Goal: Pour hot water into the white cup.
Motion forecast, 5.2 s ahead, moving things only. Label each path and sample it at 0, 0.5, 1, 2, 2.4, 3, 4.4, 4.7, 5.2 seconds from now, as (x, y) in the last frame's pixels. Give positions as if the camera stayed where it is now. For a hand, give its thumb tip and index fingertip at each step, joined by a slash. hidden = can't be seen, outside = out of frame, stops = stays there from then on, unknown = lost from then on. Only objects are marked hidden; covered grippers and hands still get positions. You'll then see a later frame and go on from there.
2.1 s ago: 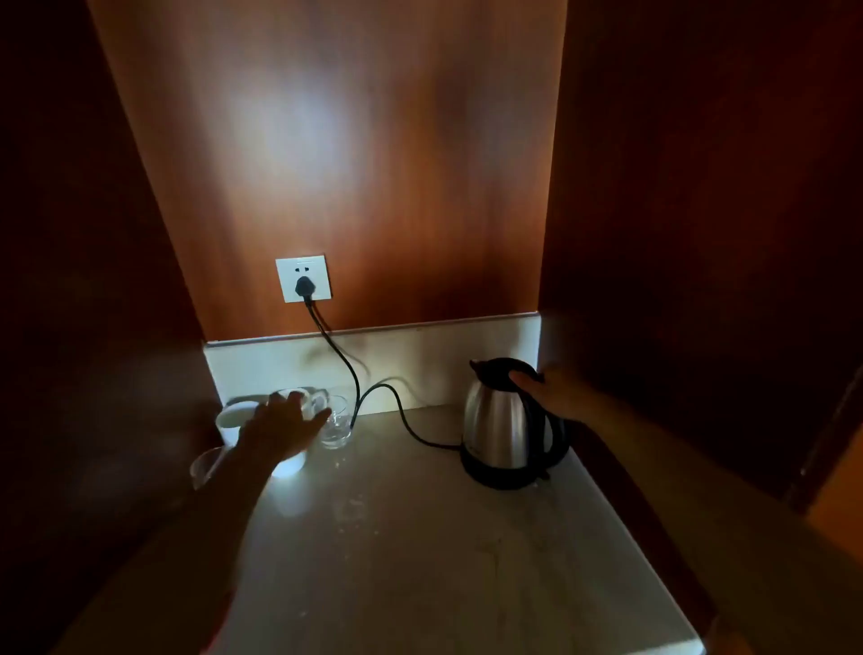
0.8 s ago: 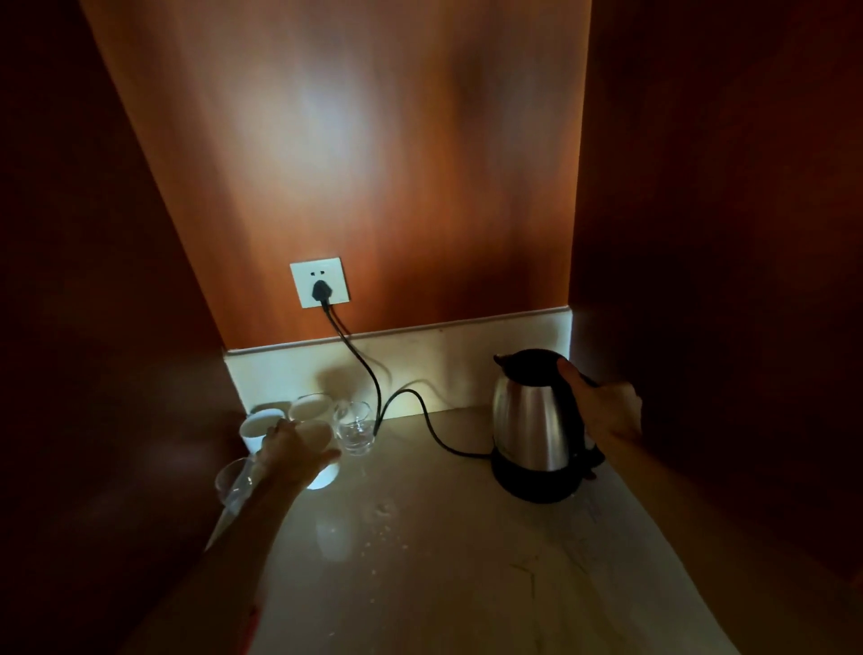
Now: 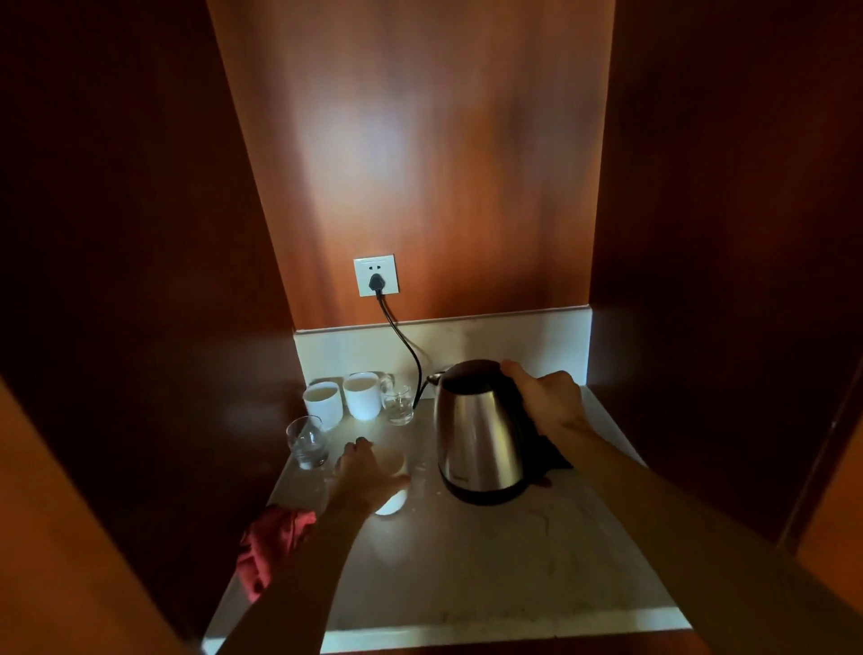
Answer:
stainless steel electric kettle: (483, 432) (476, 447) (481, 464) (480, 472) (481, 469) (481, 465) stops
left hand: (415, 477)/(375, 445) (416, 505)/(384, 434) (415, 501)/(386, 464) stops
right hand: (503, 360)/(517, 399) (493, 374)/(510, 401) (486, 381)/(514, 417) (443, 394)/(486, 415) (436, 392)/(478, 410) (431, 392)/(472, 405) (427, 393)/(464, 401) stops

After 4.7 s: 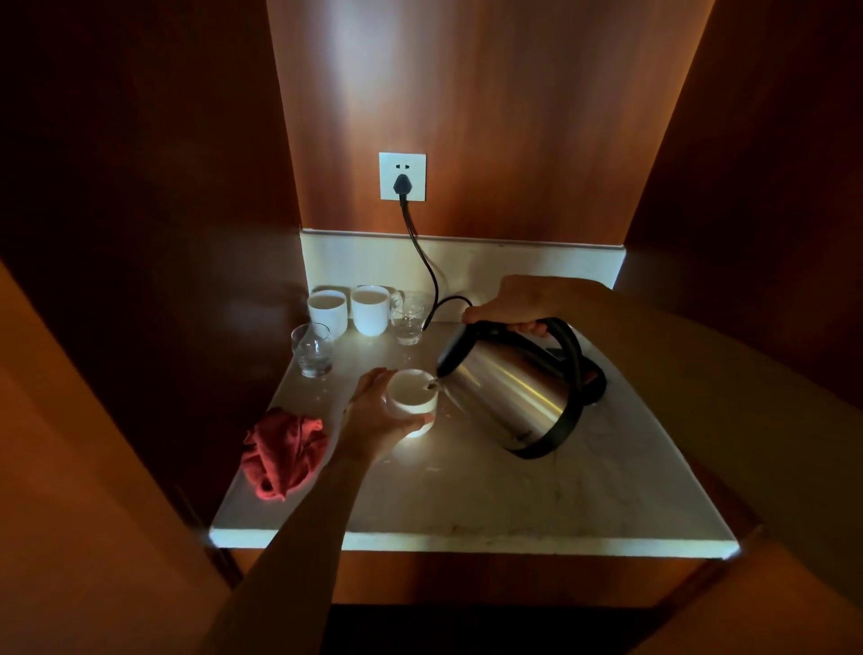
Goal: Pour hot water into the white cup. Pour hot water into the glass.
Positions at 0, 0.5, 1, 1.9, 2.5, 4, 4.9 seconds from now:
stainless steel electric kettle: (512, 388) (511, 390) (502, 385) (587, 337) (585, 340) (527, 335) (484, 393)
white ceramic cup: (411, 401) (413, 402) (415, 402) (485, 345) (484, 340) (454, 331) (454, 331)
clear drinking glass: (407, 320) (407, 320) (407, 320) (407, 320) (407, 320) (409, 324) (393, 408)
left hand: (431, 422)/(402, 374) (431, 422)/(403, 376) (431, 423)/(404, 379) (498, 359)/(461, 331) (497, 357)/(457, 332) (428, 330)/(393, 308) (421, 418)/(371, 384)
right hand: (463, 316)/(503, 328) (468, 317)/(505, 330) (498, 300)/(534, 332) (628, 285)/(628, 320) (629, 296)/(629, 338) (572, 285)/(586, 334) (516, 325)/(513, 352)

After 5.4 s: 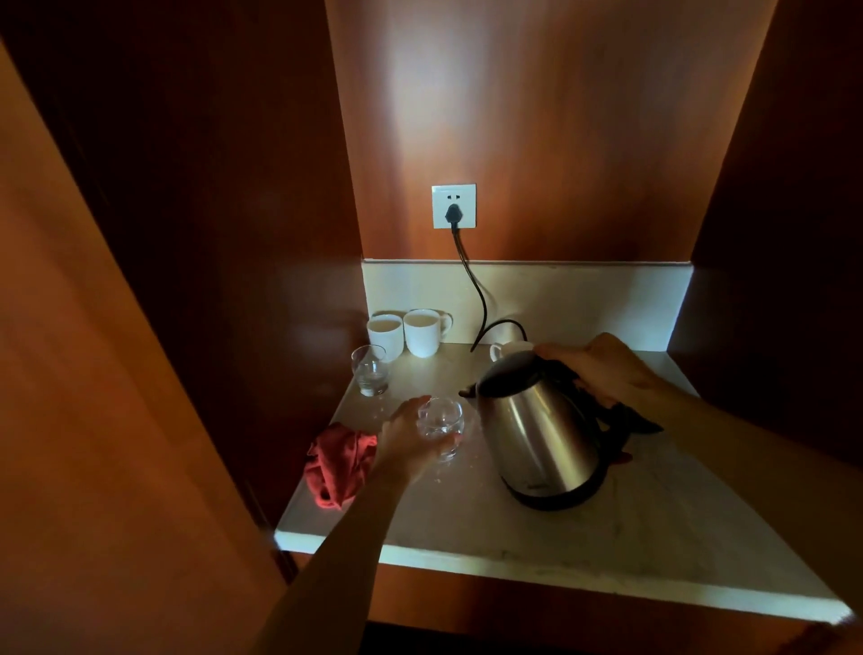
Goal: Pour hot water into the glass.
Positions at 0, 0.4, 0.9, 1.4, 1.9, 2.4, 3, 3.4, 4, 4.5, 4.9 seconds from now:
stainless steel electric kettle: (539, 432) (532, 426) (537, 425) (529, 410) (528, 406) (526, 405) (526, 403) (527, 419) (502, 380) (529, 340) (553, 325)
clear drinking glass: (441, 425) (440, 429) (441, 429) (439, 427) (439, 428) (441, 428) (441, 429) (440, 428) (430, 385) (458, 347) (460, 353)
left hand: (462, 436)/(432, 396) (450, 447)/(439, 398) (449, 452)/(440, 403) (448, 452)/(446, 405) (450, 450)/(445, 404) (449, 453)/(442, 405) (449, 452)/(442, 404) (449, 451)/(444, 406) (452, 391)/(431, 361) (480, 342)/(453, 326) (478, 350)/(455, 336)
right hand: (534, 342)/(555, 377) (500, 338)/(545, 364) (492, 348)/(534, 359) (470, 344)/(513, 343) (470, 345)/(517, 347) (469, 343)/(515, 343) (464, 346)/(511, 345) (486, 340)/(529, 351) (523, 299)/(553, 344) (578, 277)/(590, 321) (604, 265)/(609, 312)

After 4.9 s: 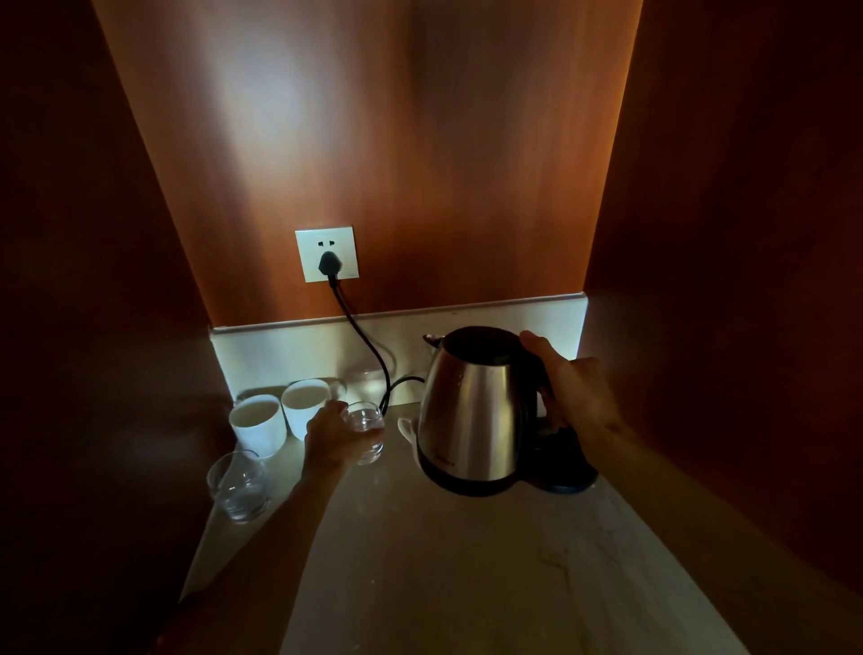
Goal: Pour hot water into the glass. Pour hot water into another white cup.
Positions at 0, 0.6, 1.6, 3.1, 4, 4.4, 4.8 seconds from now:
stainless steel electric kettle: (477, 411) (442, 416) (401, 452) (526, 572) (523, 588) (519, 570) (516, 558)
white ceramic cup: (306, 404) (306, 404) (308, 392) (376, 564) stops
left hand: (385, 432)/(353, 415) (356, 400)/(332, 389) (333, 386)/(282, 361) (410, 584)/(351, 524) (416, 585)/(356, 527) stops
right hand: (526, 331)/(539, 387) (483, 331)/(503, 389) (448, 360)/(478, 418) (530, 448)/(547, 493) (449, 481)/(517, 492) (443, 472)/(511, 482) (424, 463)/(495, 468)

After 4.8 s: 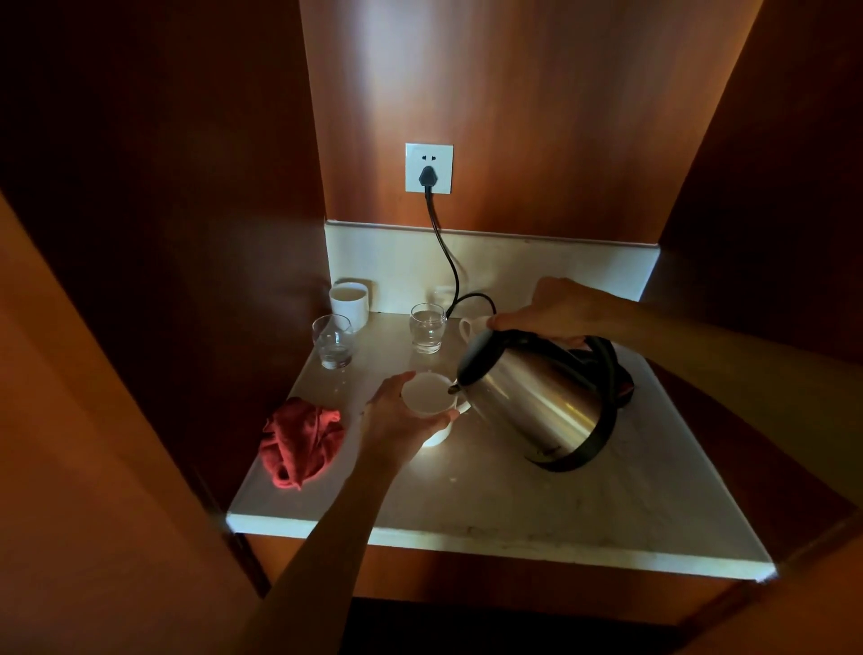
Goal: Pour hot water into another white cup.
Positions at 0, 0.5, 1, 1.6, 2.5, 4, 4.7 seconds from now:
stainless steel electric kettle: (538, 400) (535, 394) (533, 388) (531, 383) (530, 382) (530, 382) (533, 394)
right hand: (483, 317)/(536, 337) (478, 318)/(529, 333) (473, 318)/(529, 325) (462, 317)/(524, 319) (463, 319)/(520, 319) (461, 320)/(514, 320) (466, 319)/(521, 327)

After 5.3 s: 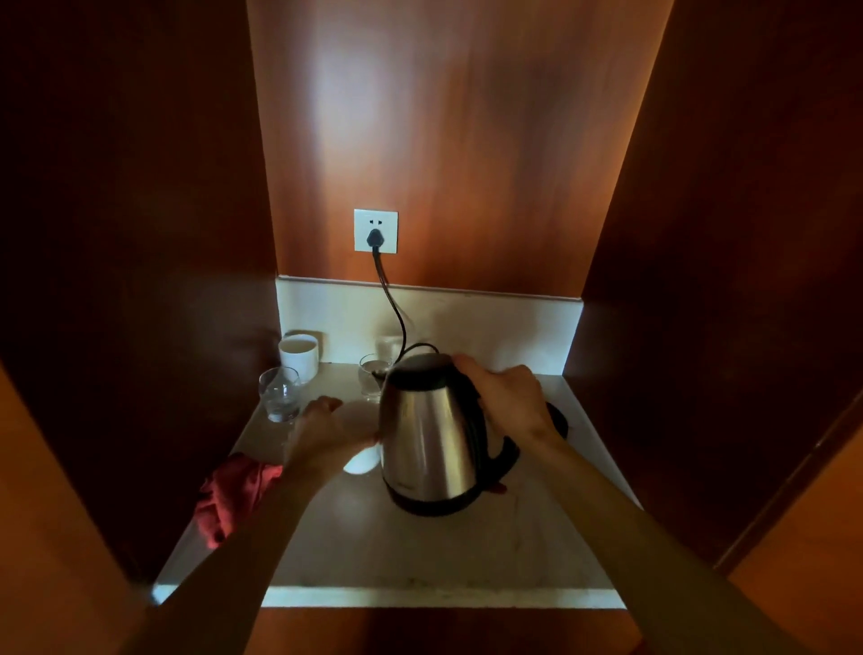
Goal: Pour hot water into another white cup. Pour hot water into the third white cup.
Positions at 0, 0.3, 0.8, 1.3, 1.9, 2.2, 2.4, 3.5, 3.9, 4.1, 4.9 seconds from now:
stainless steel electric kettle: (434, 435) (394, 406) (398, 383) (400, 368) (389, 362) (386, 364) (393, 369) (452, 401) (496, 460) (502, 471) (506, 483)
white ceramic cup: (357, 436) (324, 397) (322, 377) (332, 376) stops
white ceramic cup: (299, 357) (299, 357) (299, 357) (299, 357) (299, 357) (299, 357) (299, 355) (369, 399) (388, 467) (390, 471) (391, 474)
left hand: (386, 436)/(347, 414) (349, 370)/(313, 376) (346, 348)/(305, 343) (356, 350)/(311, 349) (352, 359)/(317, 347) (312, 336)/(288, 320) (302, 355)/(302, 340) (390, 413)/(369, 366) (416, 487)/(388, 430) stops
right hand: (455, 355)/(468, 394) (429, 329)/(445, 382) (434, 313)/(455, 361) (434, 306)/(451, 351) (427, 303)/(443, 347) (423, 305)/(439, 349) (430, 310)/(447, 355) (496, 322)/(523, 376) (534, 379)/(550, 416) (541, 388)/(559, 431) (501, 389)/(522, 426)

